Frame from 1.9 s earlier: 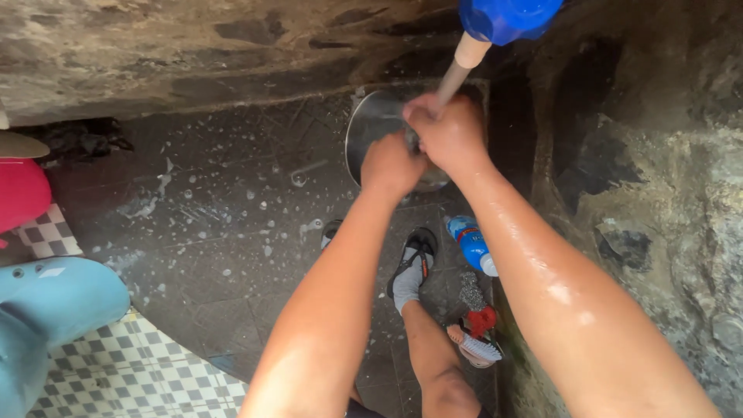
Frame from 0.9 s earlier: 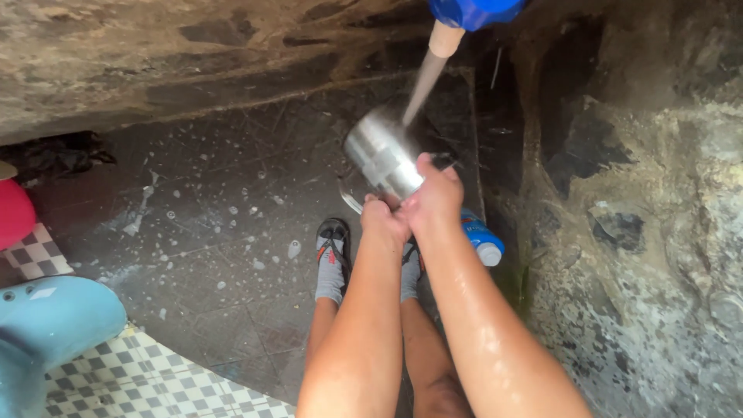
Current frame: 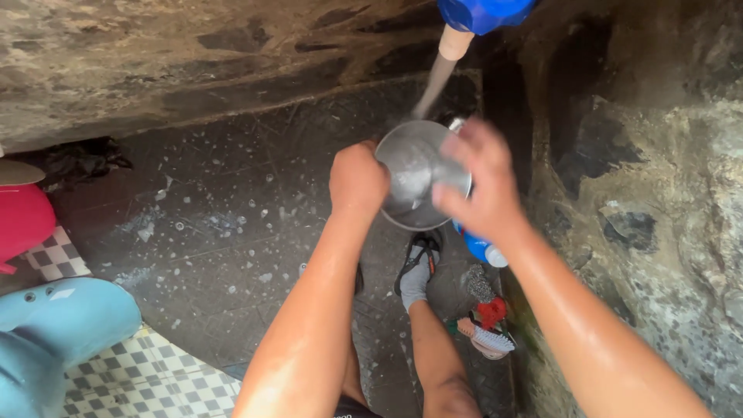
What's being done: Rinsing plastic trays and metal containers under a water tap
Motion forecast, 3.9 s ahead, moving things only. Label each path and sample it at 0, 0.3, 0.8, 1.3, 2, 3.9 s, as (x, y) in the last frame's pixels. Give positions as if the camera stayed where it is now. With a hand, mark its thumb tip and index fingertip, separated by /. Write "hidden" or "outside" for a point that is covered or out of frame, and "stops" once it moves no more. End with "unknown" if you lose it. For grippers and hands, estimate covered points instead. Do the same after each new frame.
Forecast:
stainless steel mug with handle: (420, 174) (411, 170) (394, 151) (418, 143) (394, 135) (401, 141)
left hand: (374, 165)/(380, 149) (368, 141)/(383, 123) (360, 152)/(337, 145) (369, 165)/(353, 151) (402, 160)/(371, 135) (415, 175)/(407, 172)
right hand: (427, 194)/(435, 153) (439, 140)/(460, 146) (442, 150)/(452, 159) (456, 170)/(460, 175) (416, 131)/(424, 157) unknown

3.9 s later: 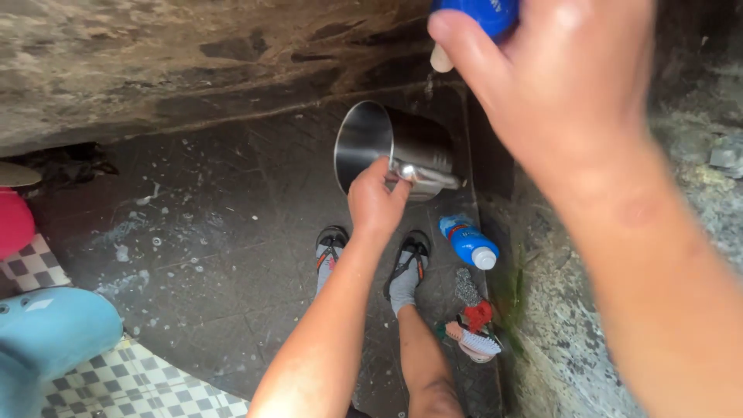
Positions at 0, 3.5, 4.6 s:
stainless steel mug with handle: (392, 151) (415, 125) (164, 313)
left hand: (406, 183)/(398, 181) (412, 152)/(411, 148) (235, 312)/(237, 303)

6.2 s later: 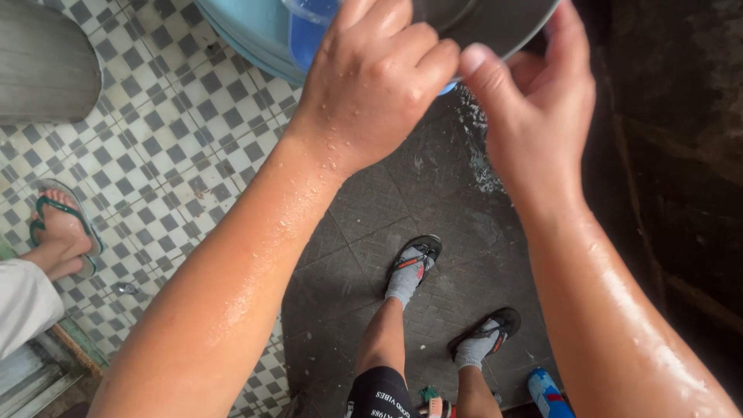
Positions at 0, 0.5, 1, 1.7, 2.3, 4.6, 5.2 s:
stainless steel mug with handle: (476, 26) (438, 39) outside stops
right hand: (470, 55)/(520, 6) (500, 25)/(516, 21) (557, 43)/(566, 18) (649, 200)/(620, 171) outside outside outside

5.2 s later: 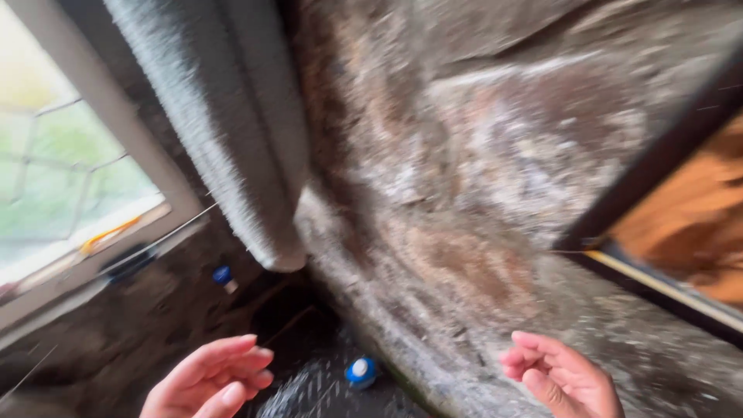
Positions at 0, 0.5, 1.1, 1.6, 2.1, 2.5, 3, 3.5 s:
left hand: (242, 392)/(249, 344) outside/(173, 405) outside outside outside outside unknown
right hand: (529, 380)/(520, 341) (488, 355)/(476, 329) (490, 334)/(476, 312) (368, 339)/(348, 327) outside outside outside outside

